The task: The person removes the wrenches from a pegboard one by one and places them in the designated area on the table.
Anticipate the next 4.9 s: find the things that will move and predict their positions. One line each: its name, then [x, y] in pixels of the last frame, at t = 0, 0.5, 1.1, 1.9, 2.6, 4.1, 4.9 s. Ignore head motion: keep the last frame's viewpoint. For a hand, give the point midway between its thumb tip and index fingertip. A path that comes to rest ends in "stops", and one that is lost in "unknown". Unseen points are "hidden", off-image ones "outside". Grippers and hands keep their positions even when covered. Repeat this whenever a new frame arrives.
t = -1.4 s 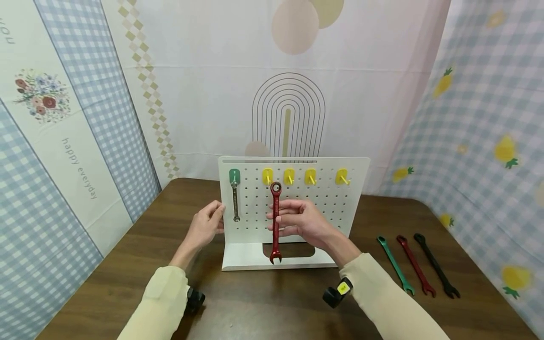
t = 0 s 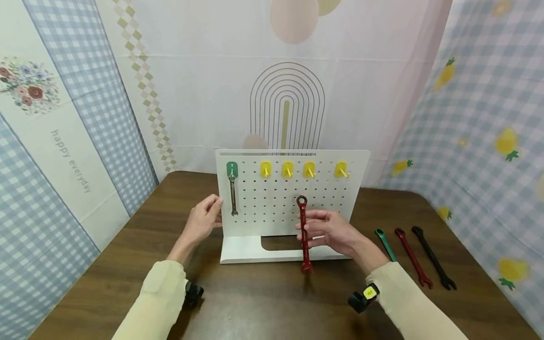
red combination wrench: [304, 234] [312, 237] [324, 236] [338, 237] [352, 240] [376, 252] [378, 256]
right hand: [302, 222] [311, 223] [323, 223] [339, 222] [352, 224] [374, 236] [376, 242]

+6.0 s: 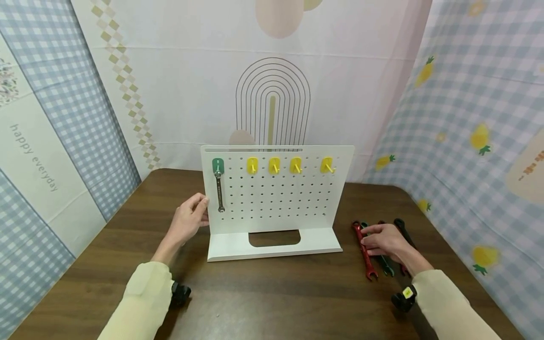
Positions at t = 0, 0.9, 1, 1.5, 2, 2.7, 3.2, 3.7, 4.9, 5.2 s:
right hand: [364, 236] [362, 222] [358, 218] [321, 206] [287, 205] [274, 204] [265, 202] [253, 197] [232, 195] [228, 195]

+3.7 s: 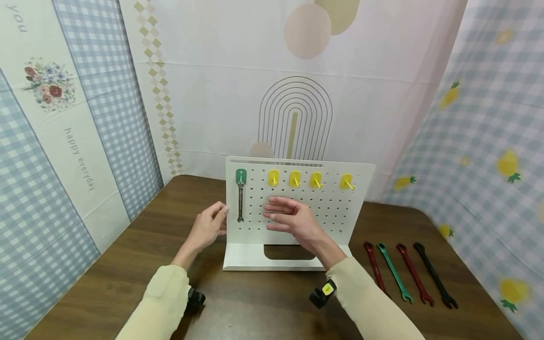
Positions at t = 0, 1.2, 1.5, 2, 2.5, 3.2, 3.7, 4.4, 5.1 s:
small silver wrench: [241, 202] [241, 202] [241, 202] [243, 201] [247, 199] [251, 202] [251, 202] [252, 201] [262, 203]
right hand: [271, 208] [251, 204] [247, 203] [244, 201] [246, 199] [247, 201] [247, 199] [248, 196] [258, 198]

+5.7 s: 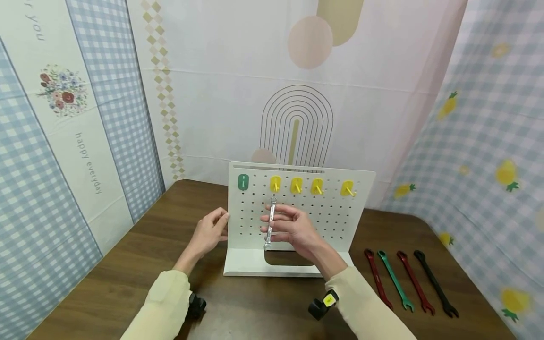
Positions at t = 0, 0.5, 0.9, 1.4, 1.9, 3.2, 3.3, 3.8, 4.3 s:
small silver wrench: [271, 223] [284, 233] [296, 239] [312, 241] [329, 244] [350, 253] [353, 253] [360, 260] [363, 268]
right hand: [268, 216] [283, 223] [295, 228] [311, 232] [328, 235] [350, 242] [352, 243] [359, 249] [363, 257]

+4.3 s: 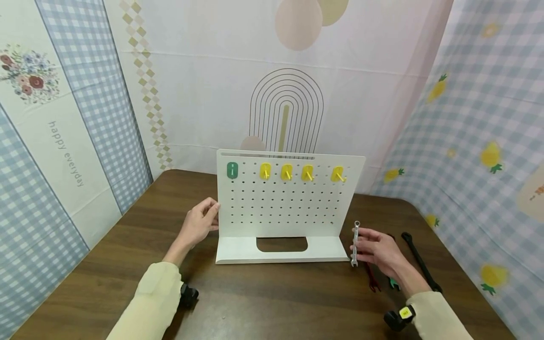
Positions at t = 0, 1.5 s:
right hand: [355, 234] [357, 246]

